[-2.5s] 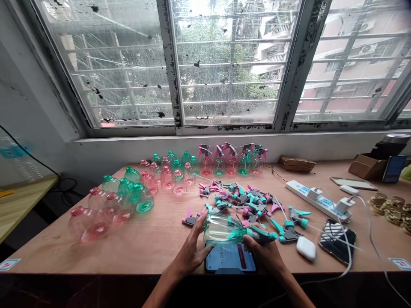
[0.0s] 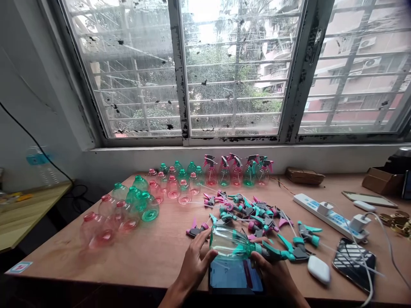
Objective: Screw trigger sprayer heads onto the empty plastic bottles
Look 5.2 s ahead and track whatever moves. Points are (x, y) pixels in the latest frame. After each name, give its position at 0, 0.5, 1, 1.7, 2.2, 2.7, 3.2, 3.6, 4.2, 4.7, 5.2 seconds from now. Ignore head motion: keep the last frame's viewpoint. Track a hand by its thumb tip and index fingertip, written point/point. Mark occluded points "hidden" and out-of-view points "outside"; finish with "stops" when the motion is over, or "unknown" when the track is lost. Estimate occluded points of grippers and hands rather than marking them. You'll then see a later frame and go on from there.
left hand: (217, 253)/(216, 232) (217, 263)/(211, 225) (220, 260)/(212, 223) (220, 260)/(209, 222) (222, 265)/(208, 222) (222, 267)/(208, 223) (220, 264)/(210, 223) (223, 267)/(210, 224) (220, 260)/(211, 225) (222, 262)/(209, 223) (223, 267)/(209, 224)

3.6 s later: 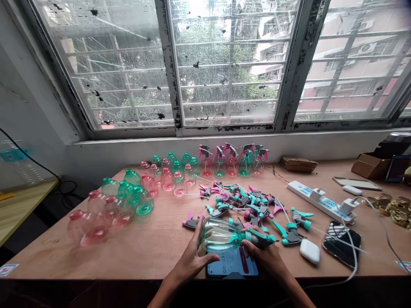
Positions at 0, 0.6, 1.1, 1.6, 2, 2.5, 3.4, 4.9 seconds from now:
left hand: (219, 257)/(205, 215) (216, 250)/(207, 216) (218, 252)/(204, 214) (219, 256)/(204, 215) (217, 253)/(204, 216) (218, 253)/(204, 214) (219, 256)/(206, 215) (216, 249)/(205, 215)

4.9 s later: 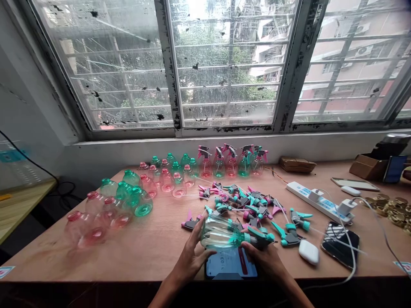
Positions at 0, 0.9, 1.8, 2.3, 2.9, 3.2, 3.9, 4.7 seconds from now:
green translucent bottle: (220, 234) (220, 235) (221, 237) (224, 238) (223, 238) (226, 240) (219, 254) (223, 238)
teal and grey trigger sprayer: (258, 239) (256, 238) (259, 239) (262, 235) (260, 235) (262, 234) (268, 249) (263, 235)
left hand: (215, 250)/(204, 216) (216, 253)/(206, 216) (212, 254)/(207, 217) (215, 258)/(208, 219) (216, 260)/(205, 217) (216, 259)/(209, 220) (213, 287)/(188, 218) (209, 259)/(201, 240)
right hand: (243, 241)/(239, 237) (242, 241)/(238, 235) (244, 242)/(241, 237) (248, 238)/(246, 236) (245, 241)/(245, 240) (248, 239)/(249, 239) (246, 258)/(245, 252) (248, 240)/(246, 253)

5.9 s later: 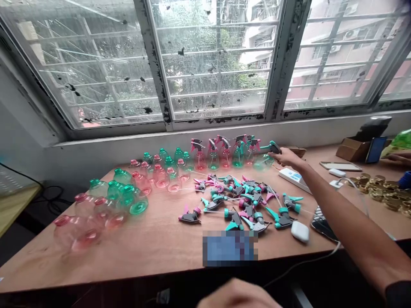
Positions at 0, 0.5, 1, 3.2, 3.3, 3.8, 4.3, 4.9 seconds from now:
teal and grey trigger sprayer: (272, 148) (264, 147) (257, 146) stops
pink translucent bottle: (173, 181) (173, 181) (168, 182) (200, 226) (201, 226) (219, 229) (222, 231) (223, 237)
pink and grey trigger sprayer: hidden hidden hidden (265, 235) (265, 235) (250, 233) (254, 235) (254, 236)

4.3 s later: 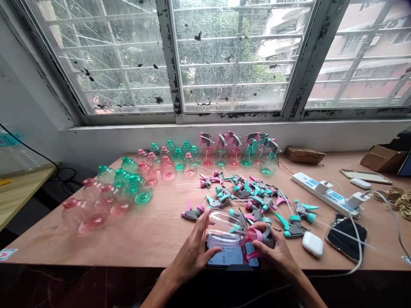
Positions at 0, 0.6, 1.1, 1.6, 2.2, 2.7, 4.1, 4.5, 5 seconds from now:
left hand: (219, 249)/(208, 211) (215, 256)/(208, 211) (214, 264)/(210, 215) (214, 263)/(210, 216) (213, 255)/(207, 214) (213, 256)/(207, 213) (217, 250)/(207, 211) (216, 252)/(209, 214) (217, 253)/(208, 213)

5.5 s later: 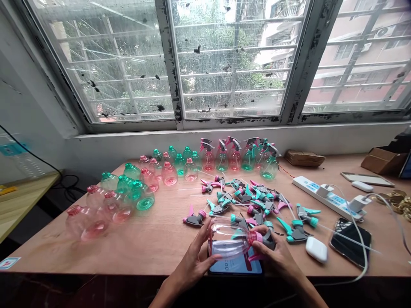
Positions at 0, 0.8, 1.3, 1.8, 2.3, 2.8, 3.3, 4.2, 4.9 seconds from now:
left hand: (220, 257)/(210, 218) (222, 266)/(209, 217) (221, 261)/(209, 217) (220, 259)/(207, 217) (218, 257)/(208, 218) (219, 256)/(208, 216) (221, 263)/(210, 217) (218, 258)/(209, 218) (223, 267)/(207, 216)

